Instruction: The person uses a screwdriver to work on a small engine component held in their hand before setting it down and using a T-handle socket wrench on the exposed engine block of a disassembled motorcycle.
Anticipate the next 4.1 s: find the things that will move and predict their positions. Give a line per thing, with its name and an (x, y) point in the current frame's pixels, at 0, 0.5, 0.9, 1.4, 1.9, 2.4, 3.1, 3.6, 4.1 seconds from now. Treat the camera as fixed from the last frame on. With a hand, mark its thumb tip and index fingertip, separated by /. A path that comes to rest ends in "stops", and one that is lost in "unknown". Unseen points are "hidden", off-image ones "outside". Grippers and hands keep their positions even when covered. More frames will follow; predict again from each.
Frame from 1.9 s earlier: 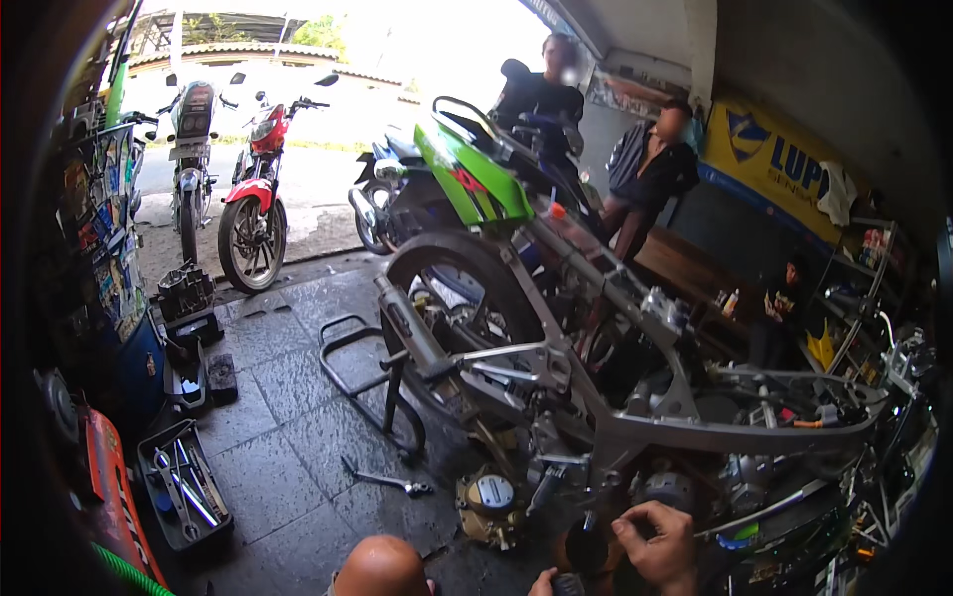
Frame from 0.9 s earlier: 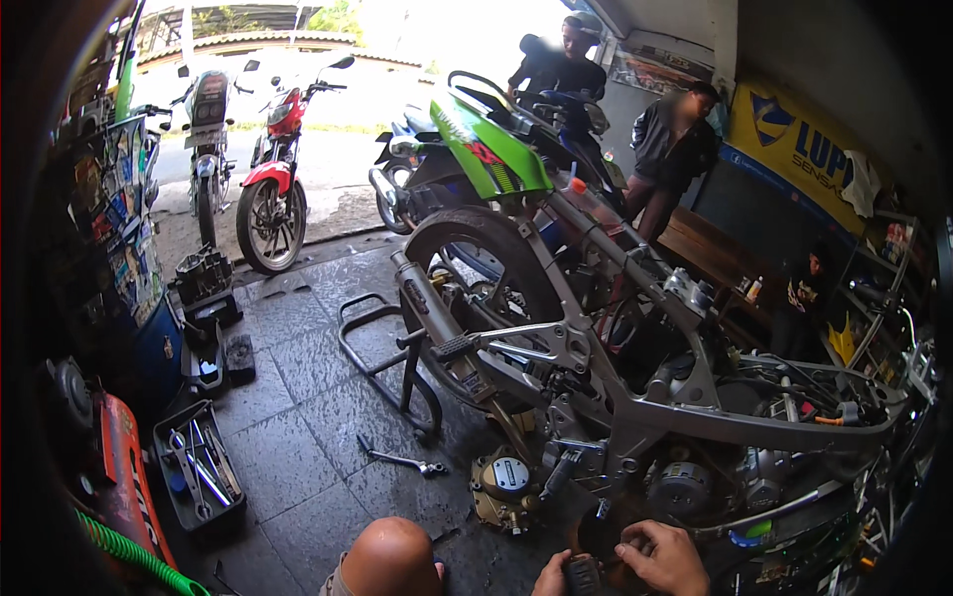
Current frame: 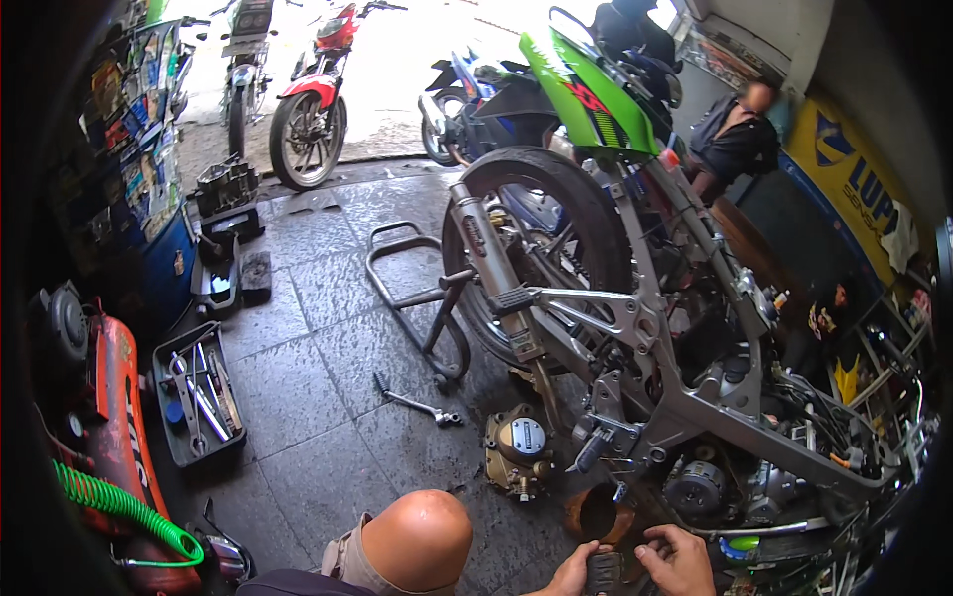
black and brass reed valve block: (605, 572) (589, 565) (594, 573) (603, 576) (604, 558) (597, 567) (573, 575) (570, 568) (565, 562)
left hand: (602, 544)/(619, 555) (584, 535)/(605, 543) (591, 542)/(610, 550) (595, 546)/(614, 552) (586, 525)/(607, 530) (588, 533)/(609, 539) (589, 550)/(607, 554) (588, 535)/(615, 541) (585, 529)/(619, 538)
right hand: (644, 548)/(653, 532) (625, 577)/(634, 562) (625, 585)/(630, 572) (648, 542)/(655, 520) (618, 522)/(627, 494) (648, 565)/(658, 544) outside/(640, 585) outside/(640, 585) (687, 589)/(697, 580)

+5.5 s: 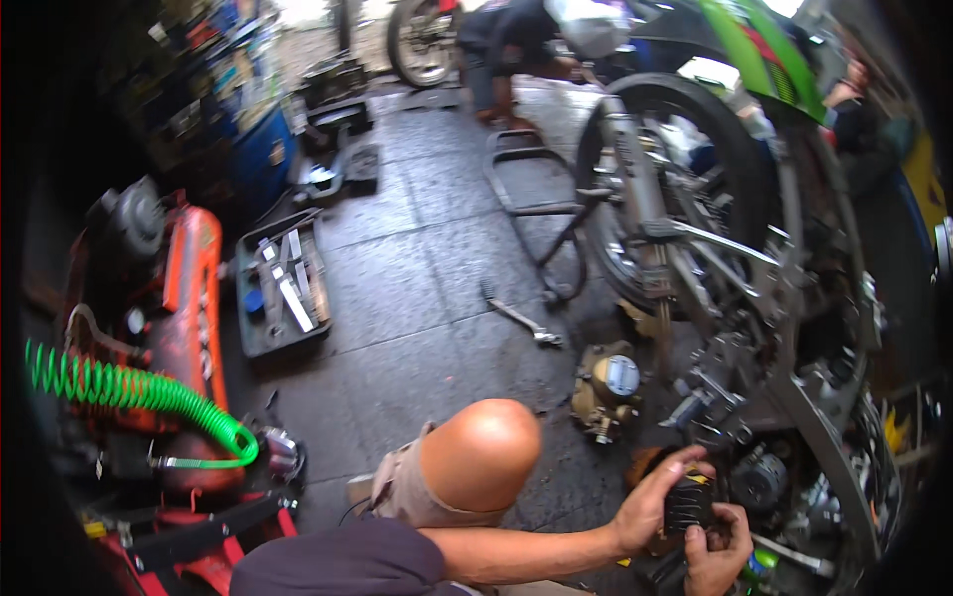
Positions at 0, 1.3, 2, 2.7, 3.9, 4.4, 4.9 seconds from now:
black and brass reed valve block: (688, 504) hidden (553, 499) stops
left hand: (676, 463)/(702, 452) (772, 463)/(777, 467) (522, 486)/(551, 481) (519, 459)/(536, 438) unknown
right hand: (699, 525)/(713, 512) (559, 484)/(563, 481) (575, 505)/(581, 506) (771, 485)/(787, 476) outside outside (669, 529)/(703, 490)

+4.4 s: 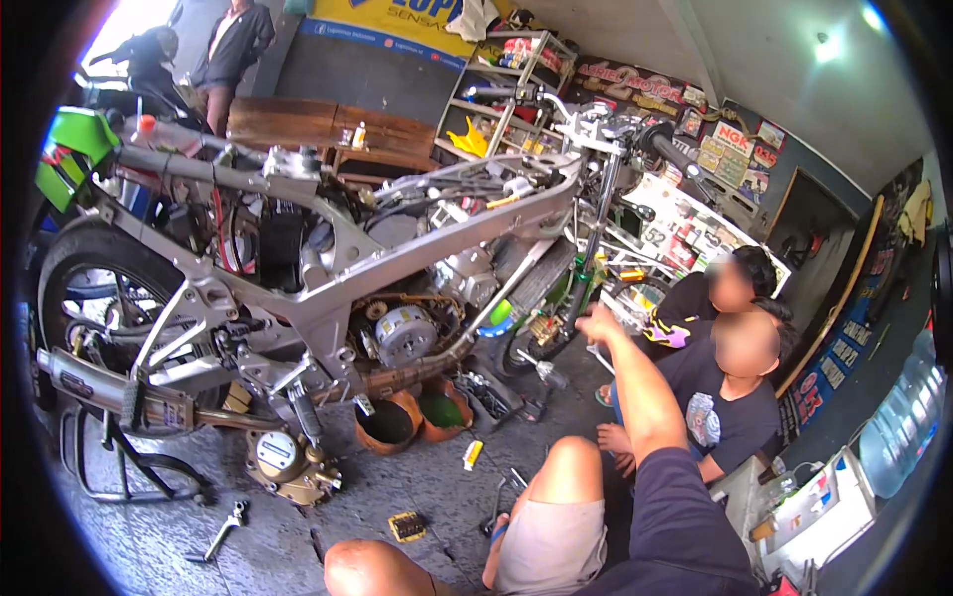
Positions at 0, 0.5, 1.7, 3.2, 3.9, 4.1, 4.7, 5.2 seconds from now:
black and brass reed valve block: (405, 526) (405, 526) (415, 525) (466, 470) (444, 460) stops
screwdriver with red and black handle: hidden hidden (544, 384) (528, 415) (514, 418) (511, 417) (510, 417) (491, 421)
right hand: (577, 324)/(584, 319) (428, 457)/(396, 413) (539, 378)/(532, 387) (520, 395)/(517, 392) (513, 414)/(512, 402) (511, 416)/(510, 404) (514, 414)/(511, 406) (496, 426)/(491, 418)

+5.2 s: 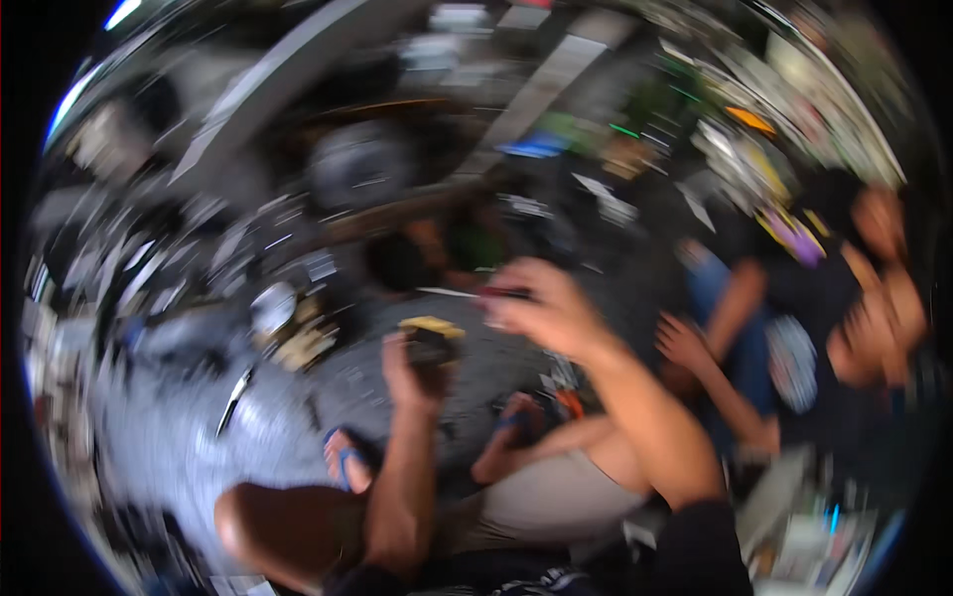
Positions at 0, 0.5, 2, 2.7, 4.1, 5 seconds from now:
black and brass reed valve block: (430, 343) hidden (371, 323) (362, 335) (319, 390) (324, 376)
screwdriver with red and black handle: (491, 297) (238, 568) (488, 418) (452, 439) (383, 481) (391, 471)
left hand: (399, 334)/(421, 327) (462, 294)/(487, 284) (326, 323)/(342, 287) (322, 336)/(331, 312) (272, 428)/(277, 396) (295, 384)/(286, 369)
right hand: (494, 308)/(495, 290) (260, 559)/(241, 514) (507, 446)/(496, 403) (469, 469)/(459, 418) (436, 536)/(410, 499) (445, 540)/(429, 490)

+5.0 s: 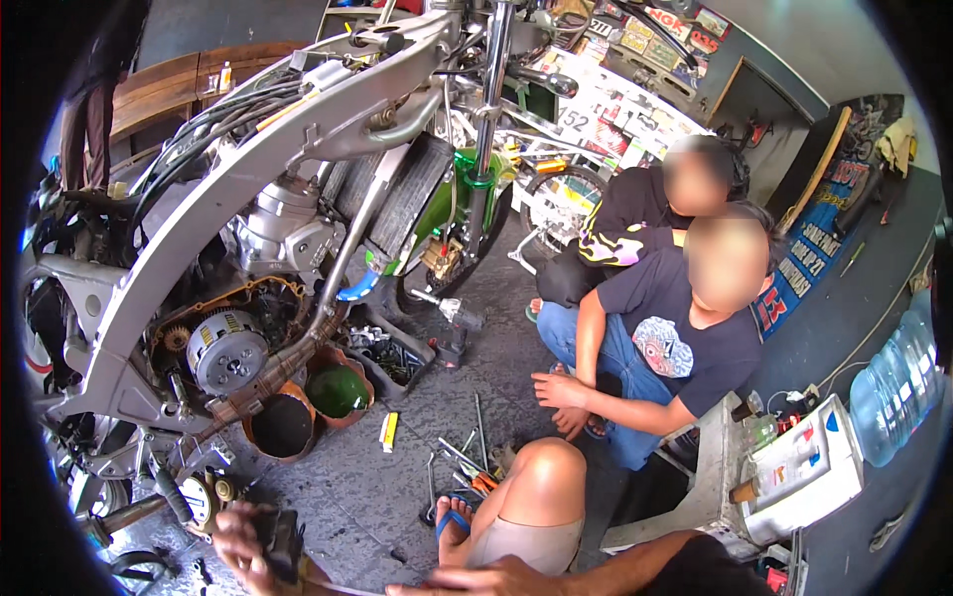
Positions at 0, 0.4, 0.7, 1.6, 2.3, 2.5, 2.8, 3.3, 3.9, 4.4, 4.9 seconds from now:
black and brass reed valve block: (280, 542) (296, 516) (296, 508) (308, 505) (304, 512) (305, 509) (290, 523) (279, 587) (286, 568) (297, 513) (300, 510)
screwdriver with red and black handle: (372, 592) (409, 565) (389, 551) (394, 519) (404, 522) (404, 523) (404, 540) outside outside (387, 542) (377, 516)
left hand: (262, 556)/(247, 547) (264, 516)/(262, 512) (251, 506)/(249, 487) (270, 512)/(274, 490) (262, 518)/(274, 497) (262, 518)/(277, 496) (249, 525)/(266, 503) (245, 595)/(272, 559) (247, 565)/(276, 544) (260, 517)/(280, 501) (266, 521)/(275, 498)
right hand: outside/(409, 593) (428, 567)/(400, 567) (416, 569)/(391, 538) (437, 540)/(428, 485) (450, 533)/(433, 505) (449, 532)/(436, 504) (444, 552)/(434, 515) outside outside/(416, 578) (428, 559)/(412, 500) (411, 524)/(406, 468)

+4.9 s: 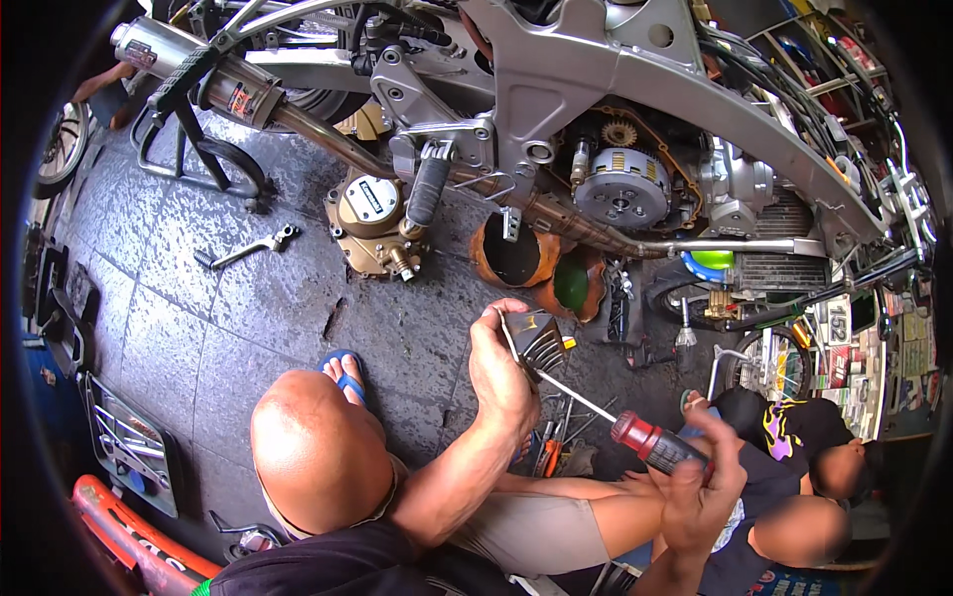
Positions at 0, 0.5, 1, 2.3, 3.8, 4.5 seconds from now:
black and brass reed valve block: (532, 341) (536, 340) (529, 336) (526, 375) (525, 345) (541, 356)
screwdriver with red and black handle: (627, 429) (613, 443) (610, 442) (562, 510) (629, 425) (650, 426)
left hand: (483, 309)/(520, 308) (497, 291)/(534, 303) (485, 291)/(525, 298) (493, 322)/(539, 333) (472, 310)/(508, 310) (494, 322)/(524, 323)
right hand: (673, 466)/(693, 427) (633, 489)/(657, 449) (628, 487)/(655, 450) (614, 532)/(555, 500) (670, 452)/(695, 407) (683, 453)/(721, 401)

